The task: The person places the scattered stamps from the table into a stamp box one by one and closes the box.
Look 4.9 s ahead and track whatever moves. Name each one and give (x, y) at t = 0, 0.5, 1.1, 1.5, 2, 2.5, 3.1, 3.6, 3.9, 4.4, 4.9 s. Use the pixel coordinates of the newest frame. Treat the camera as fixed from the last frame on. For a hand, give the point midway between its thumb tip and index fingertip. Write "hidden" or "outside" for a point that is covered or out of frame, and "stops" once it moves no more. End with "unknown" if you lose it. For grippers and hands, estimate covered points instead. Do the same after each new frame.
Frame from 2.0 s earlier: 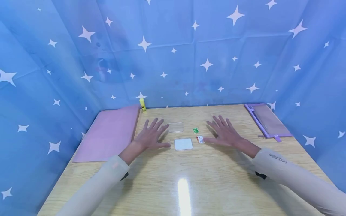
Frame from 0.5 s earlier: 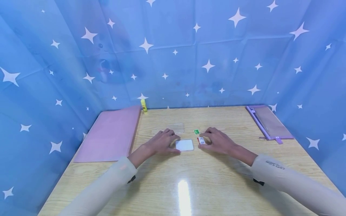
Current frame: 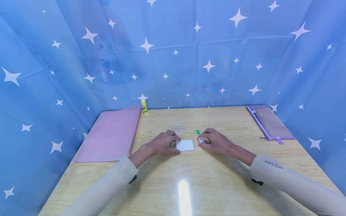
red and white stamp: (201, 140) (201, 140) (200, 139) (200, 139) (200, 139) (200, 139) (200, 140) (192, 139) (188, 140) (183, 143) (181, 144)
right hand: (203, 142) (204, 141) (204, 141) (204, 140) (204, 139) (204, 139) (203, 138) (196, 137) (191, 138) (187, 141) (185, 143)

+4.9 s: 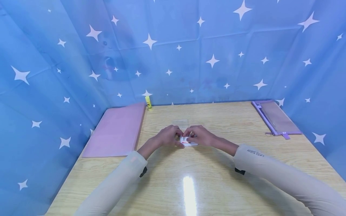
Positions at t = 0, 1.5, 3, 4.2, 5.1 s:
right hand: (189, 139) (189, 140) (204, 124) (205, 127) (204, 129)

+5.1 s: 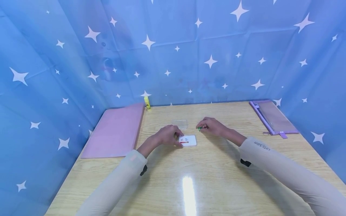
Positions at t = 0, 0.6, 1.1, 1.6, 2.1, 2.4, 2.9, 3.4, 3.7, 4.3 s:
green stamp: (200, 129) (200, 129) (200, 129) (199, 129) (199, 130) (200, 131) (200, 132) (198, 133) (196, 135) (194, 136)
right hand: (203, 129) (203, 129) (203, 129) (203, 129) (204, 129) (204, 129) (204, 130) (201, 131) (199, 133) (198, 135)

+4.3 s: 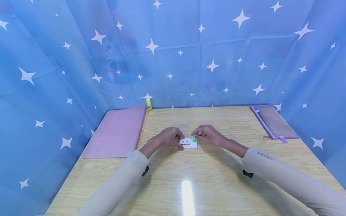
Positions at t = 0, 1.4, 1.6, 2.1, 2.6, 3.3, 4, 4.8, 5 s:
left hand: (188, 144) (188, 144) (188, 144) (188, 144) (188, 144) (184, 133) (180, 128) (181, 131) (182, 132)
right hand: (199, 137) (197, 142) (198, 142) (198, 142) (198, 140) (196, 132) (192, 127) (191, 130) (191, 131)

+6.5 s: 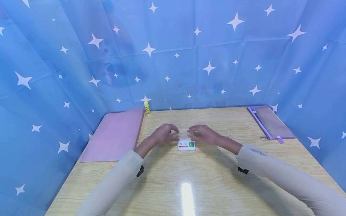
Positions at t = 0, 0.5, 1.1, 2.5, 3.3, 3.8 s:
clear plastic box lid: (183, 134) (185, 138) (186, 143) (187, 145) (187, 145) (187, 142)
left hand: (183, 136) (184, 141) (185, 145) stops
right hand: (194, 135) (195, 140) (196, 144) (196, 147) (197, 147) (197, 144)

